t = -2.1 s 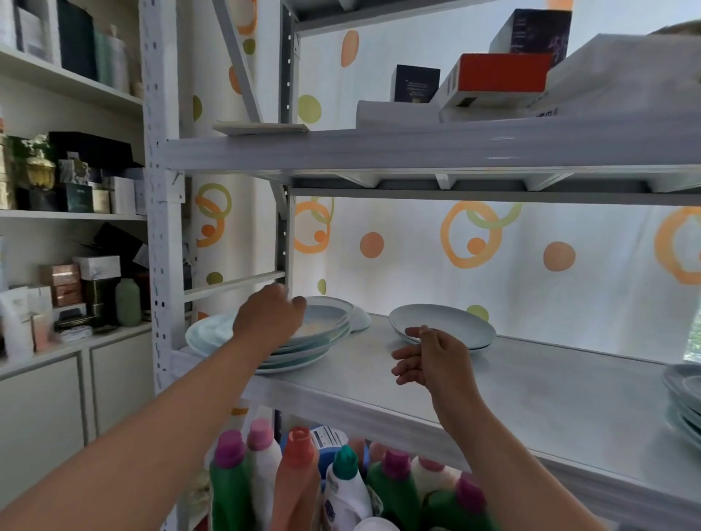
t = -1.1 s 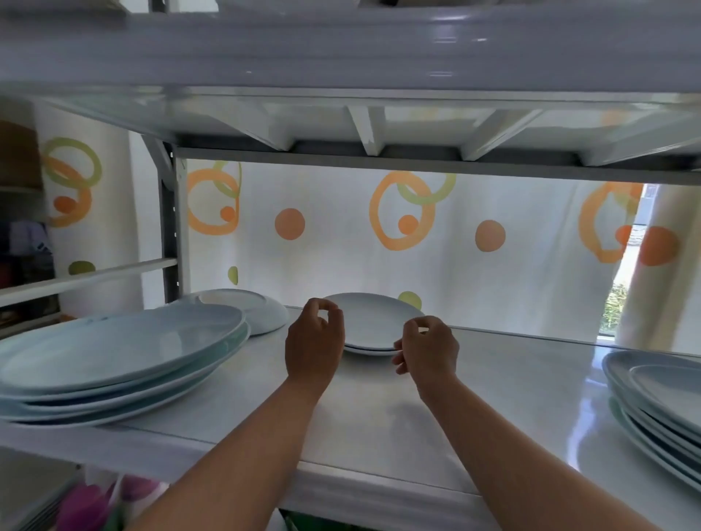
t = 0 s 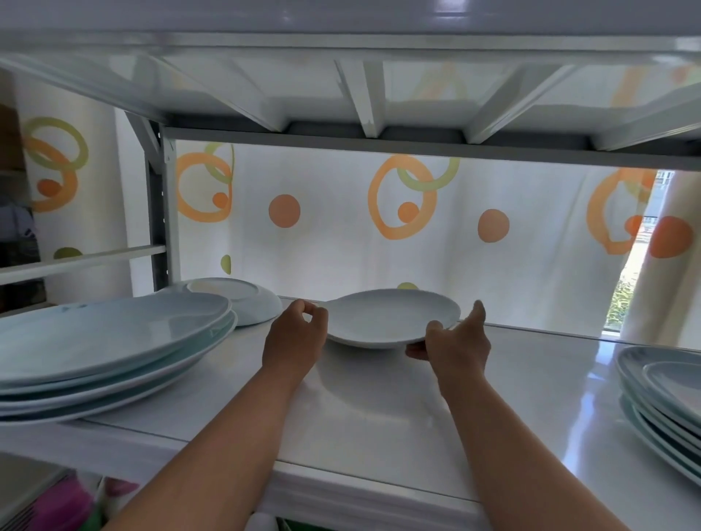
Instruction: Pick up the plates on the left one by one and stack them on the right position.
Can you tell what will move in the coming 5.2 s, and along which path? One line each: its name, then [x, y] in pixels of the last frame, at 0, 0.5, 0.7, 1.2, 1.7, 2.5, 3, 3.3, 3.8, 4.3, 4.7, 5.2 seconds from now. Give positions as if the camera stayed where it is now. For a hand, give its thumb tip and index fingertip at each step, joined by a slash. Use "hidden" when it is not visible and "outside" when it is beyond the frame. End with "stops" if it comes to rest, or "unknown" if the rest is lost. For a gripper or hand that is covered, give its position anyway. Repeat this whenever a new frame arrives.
pale blue oval plate: [389, 316] [399, 271] [384, 279] [238, 248] [100, 297] [75, 325] stops
pale blue oval plate: [371, 350] [371, 350] [371, 350] [371, 350] [371, 350] [371, 350] [371, 350] [371, 350] [371, 350] [384, 325] [403, 320] outside
left hand: [315, 309]/[320, 313] [343, 296]/[332, 287] [327, 284]/[337, 282] [148, 259]/[156, 243] outside outside [215, 268]/[231, 266] [316, 302]/[321, 302] [326, 299]/[333, 296] [326, 316]/[328, 322] [337, 316]/[343, 317] [407, 301]/[422, 303]
right hand: [442, 324]/[473, 294] [447, 307]/[465, 284] [439, 315]/[456, 294] [327, 285]/[335, 262] [265, 336]/[250, 311] [271, 350]/[259, 323] [363, 353]/[349, 331] [409, 351]/[399, 341] [412, 322]/[409, 320] [408, 334]/[408, 348] [435, 322]/[431, 318] [621, 306]/[601, 312]

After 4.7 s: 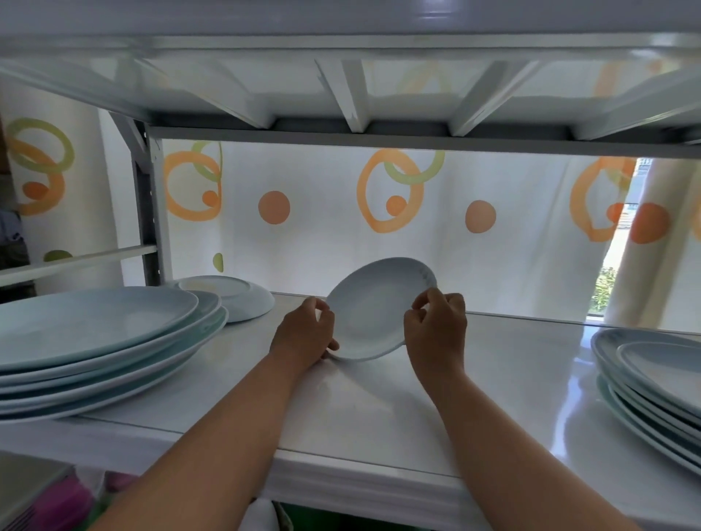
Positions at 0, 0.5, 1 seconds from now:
left hand: [327, 309]/[333, 310] [393, 292]/[408, 294] [614, 322]/[637, 332]
right hand: [422, 312]/[417, 308] [592, 291]/[573, 297] outside

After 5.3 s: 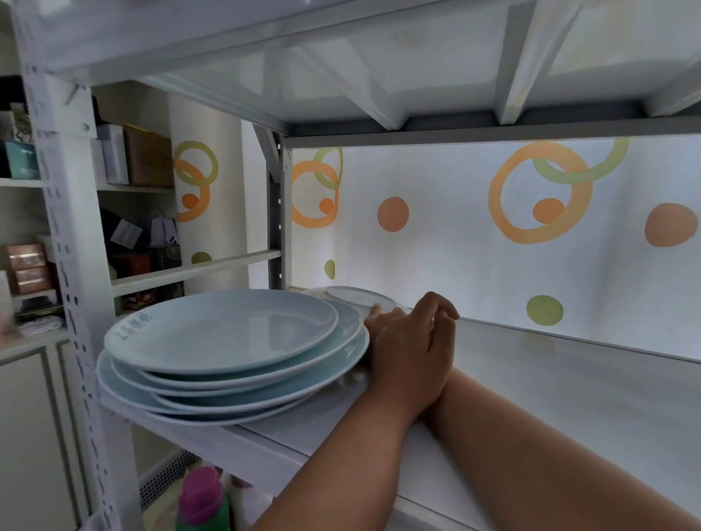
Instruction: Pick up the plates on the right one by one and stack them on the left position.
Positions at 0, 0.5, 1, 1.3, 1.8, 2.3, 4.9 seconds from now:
pale blue oval plate: hidden hidden [424, 252] [460, 250] [333, 264] [258, 315] [253, 318]
left hand: [442, 307]/[454, 313] [444, 314]/[460, 321] [447, 309]/[456, 316] [444, 302]/[457, 310] [227, 207]/[256, 229] [150, 261]/[180, 273] [446, 301]/[453, 306]

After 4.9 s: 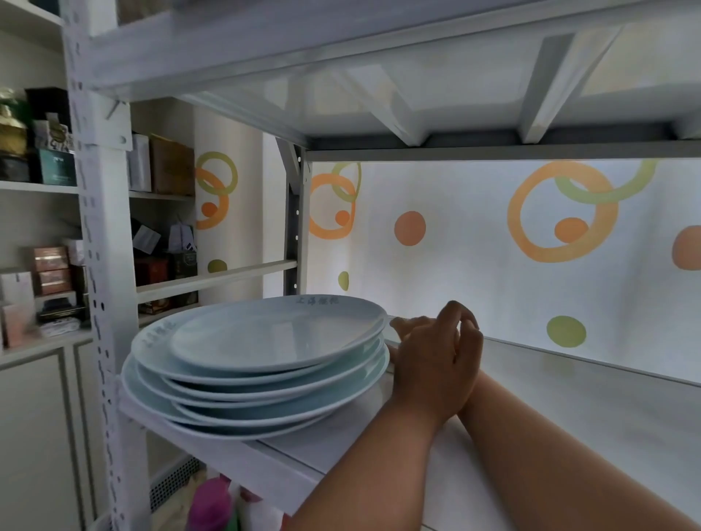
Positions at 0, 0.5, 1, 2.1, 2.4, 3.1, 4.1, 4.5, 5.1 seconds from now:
pale blue oval plate: hidden hidden [455, 297] outside outside outside outside outside outside
left hand: [473, 322]/[477, 326] [468, 322]/[471, 323] [474, 324]/[477, 336] outside outside outside outside outside outside

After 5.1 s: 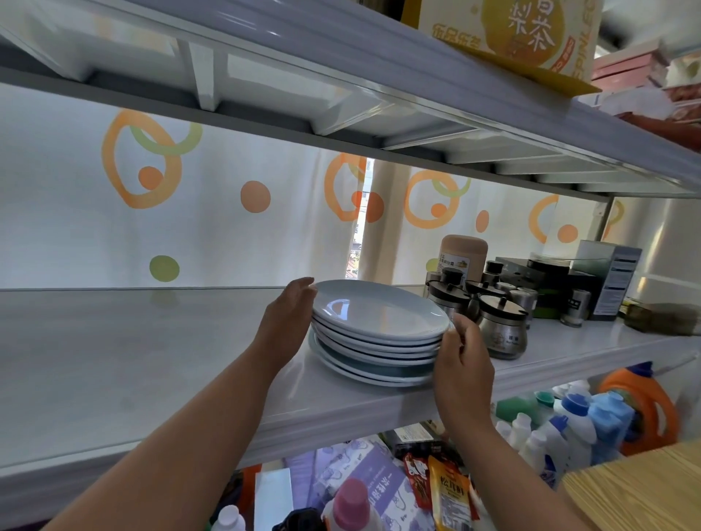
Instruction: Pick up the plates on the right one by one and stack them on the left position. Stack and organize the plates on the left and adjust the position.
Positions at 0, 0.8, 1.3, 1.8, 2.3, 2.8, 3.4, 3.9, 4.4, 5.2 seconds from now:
pale blue oval plate: [379, 309] [386, 313] [384, 316] [382, 318] [383, 318] [342, 308] stops
stack of pale blue oval plates: [376, 345] [379, 348] [378, 350] [376, 352] [377, 351] [334, 336] stops
left hand: [313, 286]/[317, 278] [314, 294]/[334, 304] [316, 288]/[326, 297] [321, 310]/[337, 316] [321, 302]/[333, 321] [239, 263]/[238, 248] outside unknown
right hand: [454, 328]/[444, 308] [458, 326]/[461, 308] [460, 331]/[451, 316] [447, 331]/[434, 317] [448, 328]/[437, 314] [374, 308]/[365, 274] outside outside outside outside

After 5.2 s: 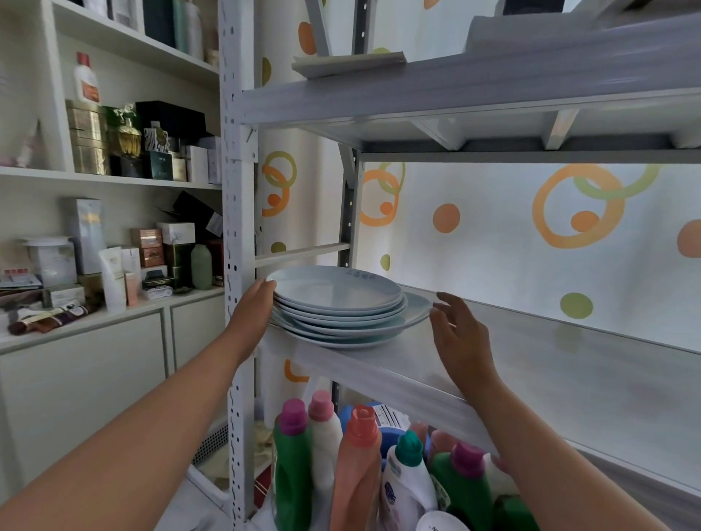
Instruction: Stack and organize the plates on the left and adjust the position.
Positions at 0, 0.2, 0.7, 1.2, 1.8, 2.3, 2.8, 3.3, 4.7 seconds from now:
pale blue oval plate: [334, 288] [344, 290] [354, 293] [345, 297] [345, 297] [359, 299] [473, 313] [517, 317] [525, 320]
stack of pale blue oval plates: [342, 319] [348, 319] [348, 322] [346, 324] [345, 323] [359, 325] [472, 341] [517, 346] [522, 347]
left hand: [270, 278]/[280, 278] [278, 285]/[289, 288] [272, 284]/[283, 299] [282, 290]/[298, 288] [282, 297]/[300, 289] [295, 298]/[309, 291] [402, 307]/[409, 309] [442, 307]/[442, 305] outside
right hand: [434, 308]/[436, 291] [436, 309]/[430, 291] [422, 310]/[423, 287] [409, 320]/[399, 299] [396, 300]/[398, 308] [410, 311]/[411, 317] [533, 335]/[546, 338] [583, 329]/[598, 353] outside

